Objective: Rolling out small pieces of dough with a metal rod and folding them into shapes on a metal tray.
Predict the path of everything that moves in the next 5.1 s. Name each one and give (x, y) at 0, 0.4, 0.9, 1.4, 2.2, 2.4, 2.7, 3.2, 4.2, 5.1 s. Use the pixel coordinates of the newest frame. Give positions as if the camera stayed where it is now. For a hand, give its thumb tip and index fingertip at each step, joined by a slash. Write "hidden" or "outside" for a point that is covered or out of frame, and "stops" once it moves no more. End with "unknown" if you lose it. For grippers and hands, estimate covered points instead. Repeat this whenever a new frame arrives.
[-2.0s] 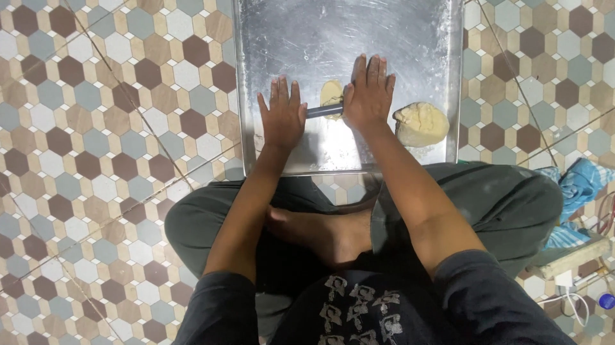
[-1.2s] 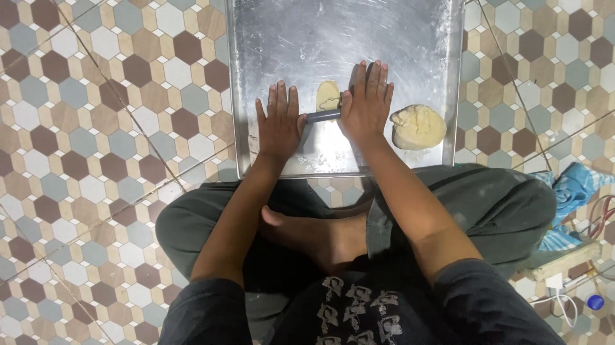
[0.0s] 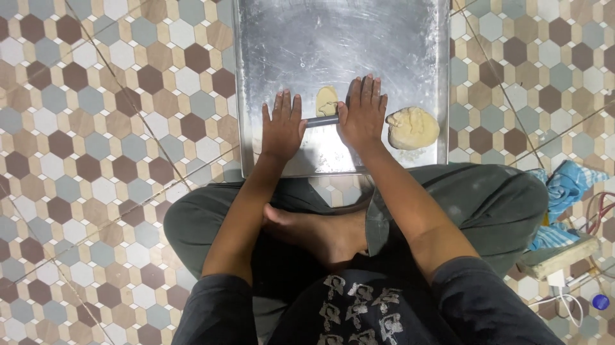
grey metal rod: (322, 121) (330, 128) (271, 83) (276, 82) (283, 79) (283, 77) (282, 75) (286, 74) stops
flat piece of dough: (327, 102) (327, 102) (327, 102) (327, 102) (327, 102) (330, 103) (331, 105) (336, 105) (337, 107) (353, 144)
metal cookie cutter: (328, 109) (328, 109) (328, 109) (332, 110) (336, 112) (337, 108) (339, 110) (366, 97) (344, 96) (350, 109)
left hand: (305, 121)/(297, 97) (305, 133)/(304, 123) (273, 127)/(262, 122) (276, 124)/(270, 117) (280, 122)/(274, 114) (280, 122)/(275, 114) (279, 121)/(274, 114) (284, 123)/(278, 115) (283, 121)/(278, 110) (283, 120)/(277, 109)
right hand: (340, 101)/(358, 80) (359, 105)/(377, 80) (343, 125)/(350, 100) (336, 121)/(340, 100) (338, 119)/(341, 105) (339, 114)/(342, 103) (342, 111)/(345, 102) (369, 98)/(374, 92) (348, 97)/(345, 98) (352, 109)/(354, 104)

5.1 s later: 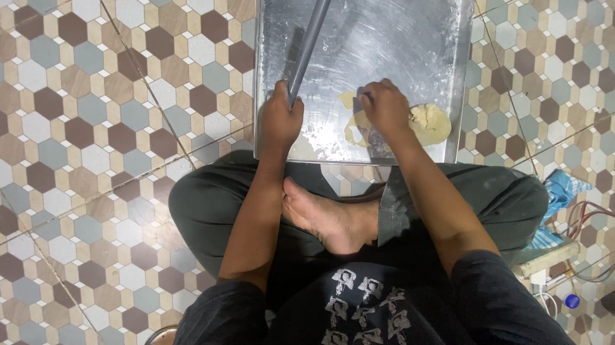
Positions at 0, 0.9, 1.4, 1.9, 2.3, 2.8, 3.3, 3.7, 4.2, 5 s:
metal cookie cutter: (361, 98) (353, 97) (349, 97) (348, 97) (349, 97) (375, 98) stops
bell-shaped dough cutout: (348, 100) (349, 102) (348, 106) (348, 107) (348, 108) (391, 63) (428, 28) (424, 26) (424, 23) (417, 23)
right hand: (362, 98)/(365, 93) (353, 109)/(347, 93) (355, 104)/(351, 100) (352, 103)/(347, 101) (354, 102)/(350, 101) (400, 68)/(399, 63) (418, 50)/(422, 43) (417, 33)/(435, 27) (431, 28)/(433, 32) (427, 30)/(431, 15)

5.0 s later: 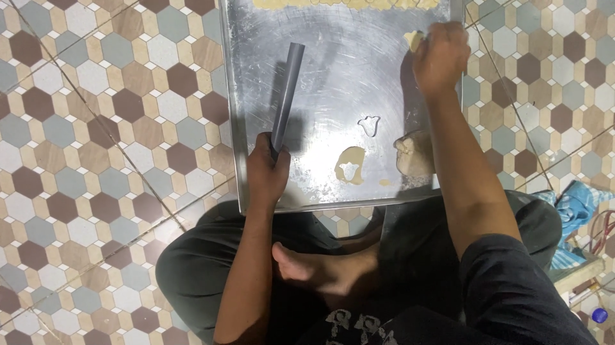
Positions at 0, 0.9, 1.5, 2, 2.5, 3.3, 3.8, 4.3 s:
grey metal rod: (286, 100) (287, 100) (287, 103) (290, 103) (290, 102) (284, 107) (285, 116) (294, 115)
bell-shaped dough cutout: (413, 40) (423, 28) (423, 26) (424, 24) (424, 23) (437, 44) stops
right hand: (426, 45)/(429, 29) (423, 34)/(431, 42) (423, 34)/(431, 41) (424, 31)/(432, 39) (424, 31)/(432, 39) (401, 186)/(408, 169) (355, 159)/(357, 145) (358, 153)/(355, 152)

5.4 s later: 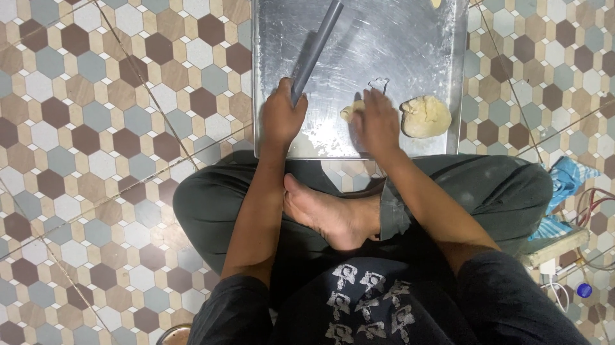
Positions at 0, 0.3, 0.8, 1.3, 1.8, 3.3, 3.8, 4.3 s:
grey metal rod: (314, 54) (317, 53) (316, 53) (318, 53) (319, 52) (318, 58) (319, 59) (322, 67)
flat piece of dough: (351, 112) (353, 110) (349, 114) (346, 114) (349, 110) (342, 97) stops
right hand: (357, 113)/(366, 92) (336, 139)/(349, 115) (357, 112)/(361, 107) (345, 127)/(343, 124) (354, 110)/(354, 105) (391, 145)/(392, 139) (362, 107)/(360, 108) (378, 99)/(371, 99)

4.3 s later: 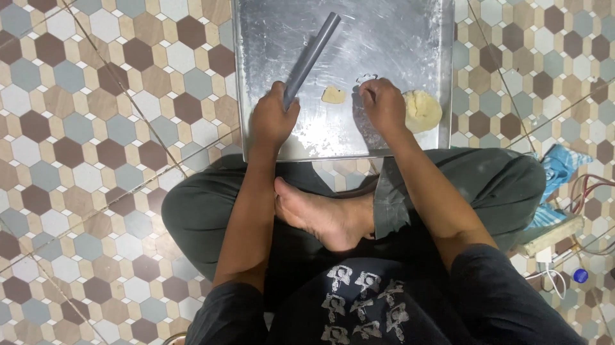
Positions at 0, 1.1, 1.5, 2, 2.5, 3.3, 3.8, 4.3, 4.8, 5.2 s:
grey metal rod: (308, 63) (318, 104) (314, 98) (314, 90) (315, 95) (318, 101) (314, 89) (314, 86) (320, 111) (321, 114)
left hand: (294, 102)/(288, 96) (312, 110)/(306, 92) (315, 96)/(307, 70) (308, 76)/(299, 53) (311, 85)/(300, 65) (314, 103)/(303, 78) (308, 76)/(298, 52) (305, 69)/(297, 46) (314, 128)/(310, 94) (316, 123)/(310, 95)
right hand: (367, 94)/(361, 94) (340, 115)/(346, 86) (341, 87)/(353, 62) (339, 71)/(348, 38) (339, 75)/(348, 45) (343, 82)/(352, 57) (339, 60)/(352, 33) (338, 53)/(352, 26) (346, 90)/(356, 69) (345, 91)/(356, 71)

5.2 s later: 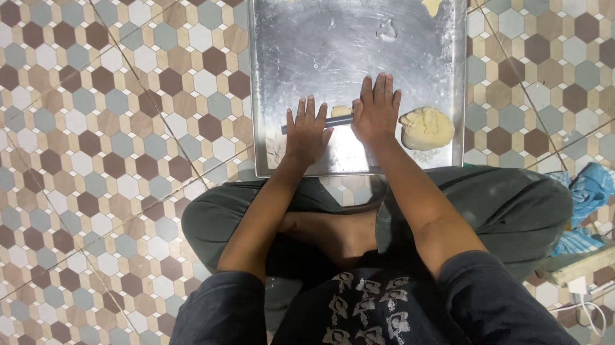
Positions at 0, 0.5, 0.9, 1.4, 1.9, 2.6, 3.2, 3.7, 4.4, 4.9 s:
grey metal rod: (334, 122) (329, 104) (327, 98) (329, 109) (334, 124) (330, 107) (330, 96) (330, 109) (332, 128) (329, 121)
left hand: (330, 130)/(324, 104) (322, 92)/(314, 69) (321, 78)/(312, 55) (325, 104)/(315, 81) (336, 137)/(325, 108) (325, 94)/(316, 72) (323, 71)/(310, 49) (325, 103)/(315, 79) (338, 154)/(323, 116) (329, 129)/(322, 99)
right hand: (357, 99)/(369, 78) (352, 72)/(368, 43) (350, 58)/(367, 30) (349, 81)/(370, 57) (355, 107)/(374, 88) (352, 77)/(371, 52) (350, 55)/(374, 29) (352, 84)/(369, 57) (353, 118)/(369, 95) (351, 102)/(367, 80)

